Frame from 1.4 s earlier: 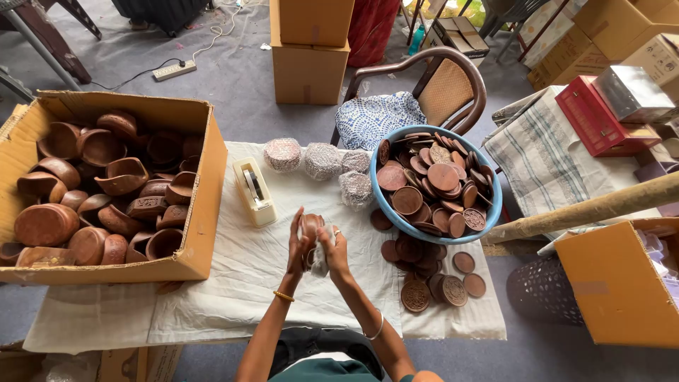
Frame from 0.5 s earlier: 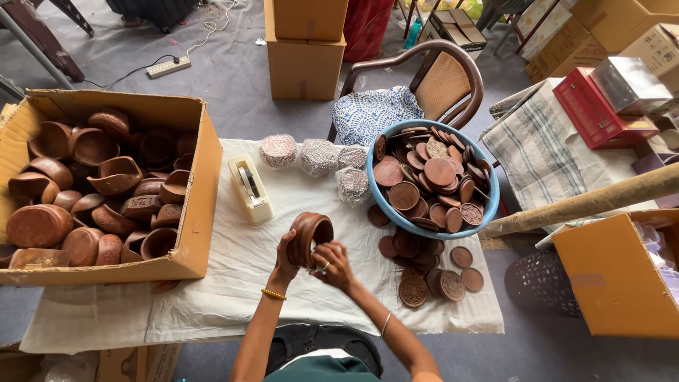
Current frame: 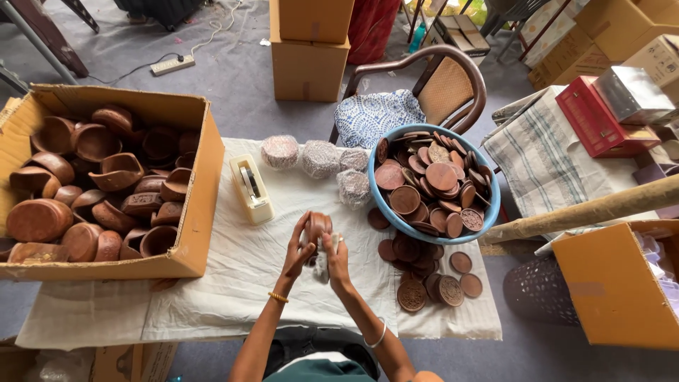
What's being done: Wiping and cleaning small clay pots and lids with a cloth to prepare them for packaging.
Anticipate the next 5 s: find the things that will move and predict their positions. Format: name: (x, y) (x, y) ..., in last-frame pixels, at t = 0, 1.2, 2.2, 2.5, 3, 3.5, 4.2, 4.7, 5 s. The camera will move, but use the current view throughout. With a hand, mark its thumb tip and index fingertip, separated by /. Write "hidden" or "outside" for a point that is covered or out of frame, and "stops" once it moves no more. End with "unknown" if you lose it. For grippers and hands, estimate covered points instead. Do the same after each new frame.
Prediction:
white wiping cloth: (324, 260) (315, 261) (320, 246) (313, 264) (320, 255) (319, 245) (323, 250) (332, 247) (320, 253)
left hand: (313, 246)/(307, 214) (309, 233)/(314, 224) (299, 229)/(311, 215) (291, 230)/(304, 223) (296, 230)/(319, 231) (310, 234)/(320, 225) (301, 234)/(316, 224) (314, 236)/(320, 223) (300, 230)/(314, 222)
right hand: (327, 235)/(321, 235) (304, 263)/(314, 252) (316, 234)/(321, 226) (299, 267)/(309, 251) (307, 261)/(317, 240) (323, 233)/(326, 225) (318, 237)/(324, 229) (335, 229)/(322, 227) (307, 257)/(315, 242)

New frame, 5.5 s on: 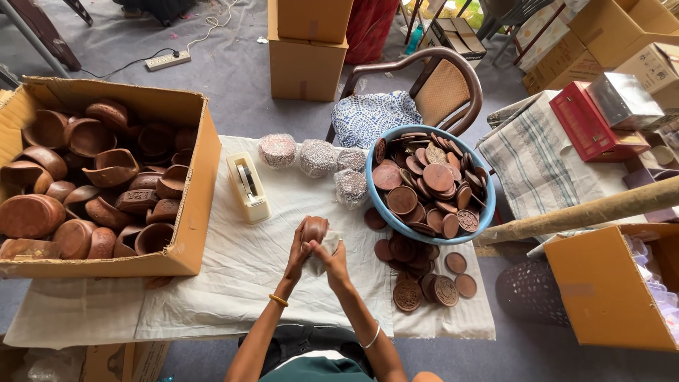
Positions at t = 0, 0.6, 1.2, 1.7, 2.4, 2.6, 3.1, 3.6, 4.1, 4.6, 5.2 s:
small brown clay pot: (314, 231) (310, 235) (305, 235) (309, 240) (299, 237) (304, 242) (302, 239) (304, 243) (305, 241) (310, 245) (308, 247)
white wiping cloth: (325, 253) (319, 249) (310, 262) (313, 261) (308, 249) (314, 241) (307, 241) (316, 244) (319, 238) (327, 252) (332, 240)
left hand: (313, 247)/(307, 217) (304, 238)/(315, 219) (297, 235)/(300, 214) (279, 228)/(310, 228) (278, 227)/(295, 223) (289, 229)/(306, 225) (280, 229)/(298, 221) (286, 231)/(304, 228) (291, 229)/(309, 229) (294, 230)/(312, 228) (306, 241)/(302, 240)
right hand: (313, 243)/(319, 229) (352, 239)/(327, 232) (294, 273)/(304, 255) (301, 272)/(304, 249) (306, 259)/(304, 252) (320, 240)/(312, 232) (306, 256)/(305, 243) (316, 244)/(319, 231) (319, 245)/(321, 226) (306, 268)/(313, 244) (327, 251)/(331, 239)

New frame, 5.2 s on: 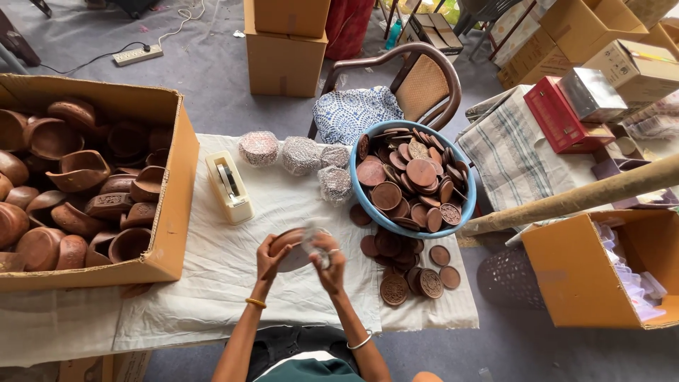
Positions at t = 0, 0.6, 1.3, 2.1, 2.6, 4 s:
small brown clay pot: (292, 249) (288, 252) (300, 254) (304, 257) (297, 263) (298, 251)
white wiping cloth: (315, 243) (303, 234) (319, 240) (313, 268) (299, 238) (280, 248)
left hand: (289, 244)/(285, 242) (274, 240)/(286, 246) (276, 237)/(282, 249) (294, 239)/(290, 247) (285, 245)/(286, 248) (263, 241)/(283, 237)
right hand: (310, 254)/(314, 242) (306, 245)/(306, 229) (329, 244)/(323, 228) (326, 244)/(308, 243) (314, 239)/(303, 233) (275, 265)/(278, 238)

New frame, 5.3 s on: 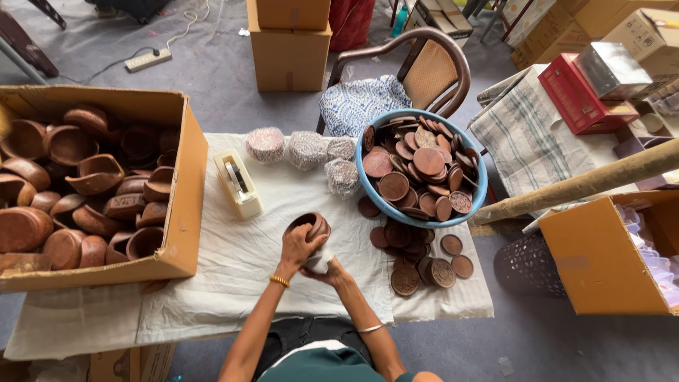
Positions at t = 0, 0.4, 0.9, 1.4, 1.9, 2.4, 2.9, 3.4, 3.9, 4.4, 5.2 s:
small brown clay pot: (309, 230) (295, 219) (300, 221) stops
white wiping cloth: (318, 260) (339, 246) (352, 236) (354, 240) (354, 240) (350, 236) (307, 250) (294, 243) (301, 235) (314, 229) (339, 235)
round clay lid: (377, 163) (377, 163) (377, 163) (377, 163) (390, 153) (306, 246) (311, 244) hidden hidden hidden (322, 246)
left hand: (325, 235)/(308, 237) (314, 238)/(303, 230) (310, 250)/(306, 227) (305, 257)/(287, 237) (299, 252)/(282, 236) (284, 238)/(316, 233) (293, 242)/(315, 236) (286, 241)/(301, 229) (292, 238)/(315, 230) (298, 234)/(319, 227) (307, 232)/(327, 231)
right hand: (318, 242)/(303, 249) (337, 238)/(349, 226) (337, 259)/(350, 238) (374, 173)/(373, 164) (395, 155)/(400, 149) (341, 240)/(347, 216) (313, 264)/(307, 250) (292, 264)/(283, 246) (301, 251)/(297, 231) (308, 242)/(309, 222) (330, 243)/(342, 233)

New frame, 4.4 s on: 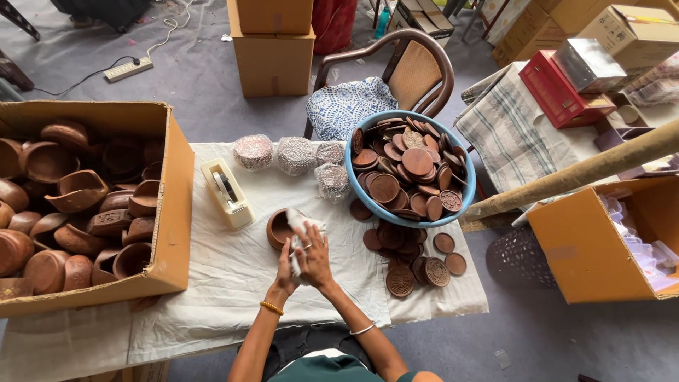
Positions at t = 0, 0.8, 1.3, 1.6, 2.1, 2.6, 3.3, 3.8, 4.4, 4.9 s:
white wiping cloth: (302, 233) (327, 238) (295, 250) (329, 247) (301, 240) (304, 231) (282, 248) (283, 247) (288, 240) (300, 242)
round clay lid: hidden (311, 250) (283, 239) (285, 241) (296, 254) (295, 247) (291, 230) (289, 230) (287, 240) (285, 248)
left hand: (286, 240)/(308, 231) (296, 236)/(316, 234) (266, 232)/(291, 227) (266, 232)/(287, 228) (287, 236)/(309, 230) (283, 234)/(303, 227) (271, 228)/(300, 226) (272, 228)/(298, 226) (280, 236)/(302, 230) (277, 238)/(277, 235)
right hand: (296, 247)/(297, 226) (318, 247)/(330, 235) (297, 273)/(297, 249) (319, 247)/(326, 232) (300, 247)/(310, 224) (304, 241)/(308, 222) (283, 263)/(281, 239) (284, 260)/(285, 235) (286, 251)/(292, 227) (304, 247)/(301, 232)

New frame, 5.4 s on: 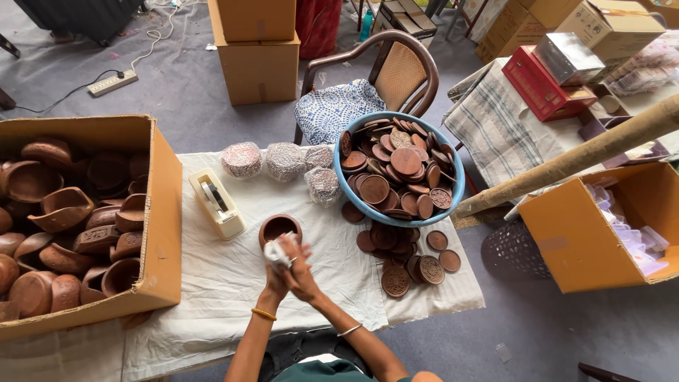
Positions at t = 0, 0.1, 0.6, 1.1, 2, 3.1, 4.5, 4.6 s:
white wiping cloth: (277, 253) (291, 241) (287, 246) (294, 242) (276, 262) (293, 250) (275, 264) (277, 263)
round clay lid: (283, 256) (283, 256) (284, 259) (282, 254) (274, 249) (278, 251) (273, 244) hidden
left hand: (270, 246)/(295, 236) (279, 243)/(301, 236) (270, 242)/(291, 235) (267, 241)/(287, 232) (260, 243)/(283, 236) (263, 240)/(284, 230) (256, 240)/(279, 230) (271, 244)/(293, 235)
right hand: (280, 265)/(280, 238) (294, 249)/(300, 227) (293, 254)/(297, 231) (297, 250)/(303, 228) (277, 276)/(274, 252) (294, 256)/(300, 235) (276, 280)/(272, 255) (280, 274)/(274, 252)

